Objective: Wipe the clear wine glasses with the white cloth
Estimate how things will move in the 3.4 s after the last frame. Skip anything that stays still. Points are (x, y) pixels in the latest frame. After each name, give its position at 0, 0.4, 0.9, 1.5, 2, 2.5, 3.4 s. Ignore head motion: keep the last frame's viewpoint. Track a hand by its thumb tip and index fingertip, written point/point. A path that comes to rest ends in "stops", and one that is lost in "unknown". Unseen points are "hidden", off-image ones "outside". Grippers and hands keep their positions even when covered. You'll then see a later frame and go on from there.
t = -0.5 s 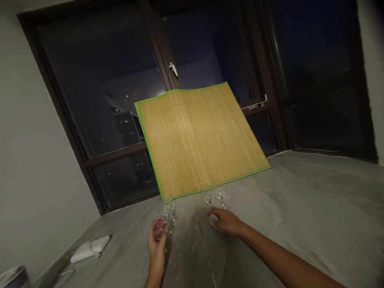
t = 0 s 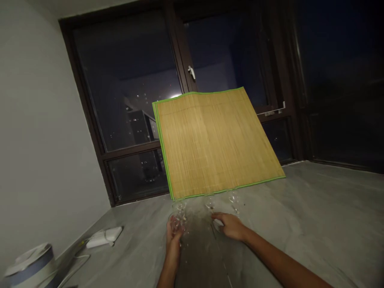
white cloth: (217, 224) (206, 222) (207, 224) (207, 226) (207, 229) (198, 229) (222, 219)
clear wine glass: (209, 206) (200, 204) (193, 205) stops
clear wine glass: (233, 199) (233, 199) (233, 199) (220, 206) (209, 212) (194, 212) (192, 212)
right hand: (223, 229)/(211, 218) (210, 226)/(202, 215) (211, 226)/(204, 219) unknown

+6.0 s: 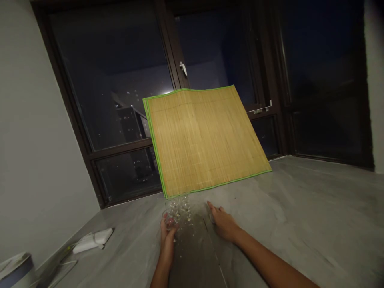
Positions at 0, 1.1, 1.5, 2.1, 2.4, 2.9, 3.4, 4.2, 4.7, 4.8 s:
white cloth: (212, 217) (211, 218) (215, 213) (206, 218) (209, 214) (210, 209) (210, 211) (207, 214) (213, 208) (214, 205)
clear wine glass: (170, 221) (153, 230) (207, 210) (198, 211) (201, 213) (203, 215) (203, 216) (200, 218) (204, 214) (203, 212)
left hand: (175, 221)/(167, 213) (166, 222)/(154, 219) (206, 221)/(199, 205) (199, 220)/(188, 205) (201, 225)/(193, 208) (207, 225)/(194, 207) (207, 223)/(197, 208) (203, 218)/(197, 213) (202, 213)/(201, 216) (202, 212)/(200, 215)
right hand: (221, 225)/(208, 202) (220, 223)/(209, 201) (214, 215)/(217, 193) (207, 225)/(207, 195) (209, 213)/(209, 192) (210, 210)/(209, 193) (211, 209)/(210, 193) (207, 220)/(200, 204) (210, 208)/(207, 196) (213, 201)/(213, 191)

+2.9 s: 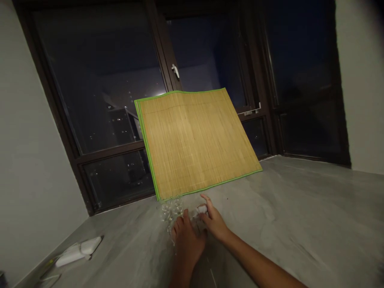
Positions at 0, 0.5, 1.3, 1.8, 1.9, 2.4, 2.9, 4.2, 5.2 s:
white cloth: (202, 211) (202, 214) (198, 217) (205, 211) (206, 207) (202, 208) (205, 208) (201, 224) (219, 206)
clear wine glass: (195, 218) (196, 219) (192, 221) (196, 217) (195, 215) (187, 213) (193, 213) (192, 215) (217, 197)
left hand: (200, 228)/(187, 211) (199, 225)/(189, 211) (196, 221)/(189, 216) (194, 216)/(194, 219) (194, 215)/(192, 218) (190, 212)/(185, 209) (190, 214)/(185, 209) (188, 213)/(187, 207) (179, 217)/(175, 215)
right hand: (202, 212)/(201, 195) (203, 211)/(203, 195) (199, 223)/(192, 207) (202, 211)/(199, 198) (205, 204)/(205, 193) (201, 208)/(203, 196) (202, 208)/(205, 193) (196, 225)/(196, 209) (217, 202)/(222, 196)

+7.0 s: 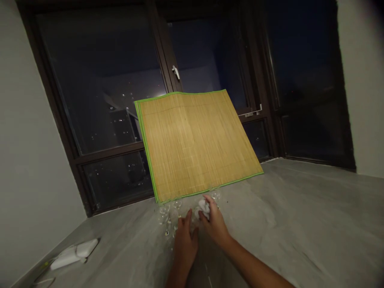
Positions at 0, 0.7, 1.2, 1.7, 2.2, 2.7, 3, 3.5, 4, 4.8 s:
white cloth: (204, 208) (207, 210) (208, 211) (202, 212) (199, 213) (198, 217) (200, 224) (205, 206) (202, 224) (200, 227)
clear wine glass: (193, 215) (195, 214) (196, 213) (195, 215) (194, 214) (193, 217) (191, 218) (190, 216) (184, 214) (192, 217)
left hand: (197, 227)/(192, 210) (196, 224)/(191, 209) (197, 224)/(191, 209) (195, 225)/(191, 210) (192, 224)/(188, 209) (191, 225)/(186, 209) (193, 228)/(186, 211) (192, 221)/(184, 213) (186, 218)/(181, 212) unknown

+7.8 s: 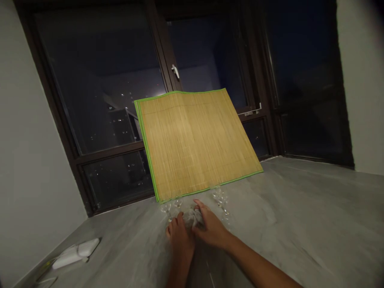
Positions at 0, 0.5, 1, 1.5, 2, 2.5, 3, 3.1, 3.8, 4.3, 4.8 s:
white cloth: (196, 218) (199, 213) (195, 219) (197, 222) (200, 216) (198, 215) (200, 215) (199, 217) (196, 225) (198, 222) (208, 211)
clear wine glass: (189, 218) (192, 216) (190, 219) (190, 219) (190, 218) (191, 218) (183, 212) (185, 215) (192, 218) (193, 217) (196, 206)
left hand: (187, 227)/(183, 214) (189, 226)/(185, 213) (187, 227)/(184, 215) (186, 228)/(184, 215) (185, 228)/(184, 214) (185, 231)/(187, 216) (192, 218)/(186, 214) (192, 217)/(186, 214) (184, 215)/(192, 211) (189, 215)/(191, 211) (189, 217)/(190, 211)
right hand: (198, 228)/(194, 201) (205, 219)/(201, 194) (203, 229)/(195, 200) (202, 226)/(193, 202) (201, 214)/(198, 200) (203, 217)/(196, 199) (202, 217)/(199, 200) (201, 220)/(197, 202) (197, 233)/(195, 209) (199, 226)/(198, 209) (209, 215)/(209, 200)

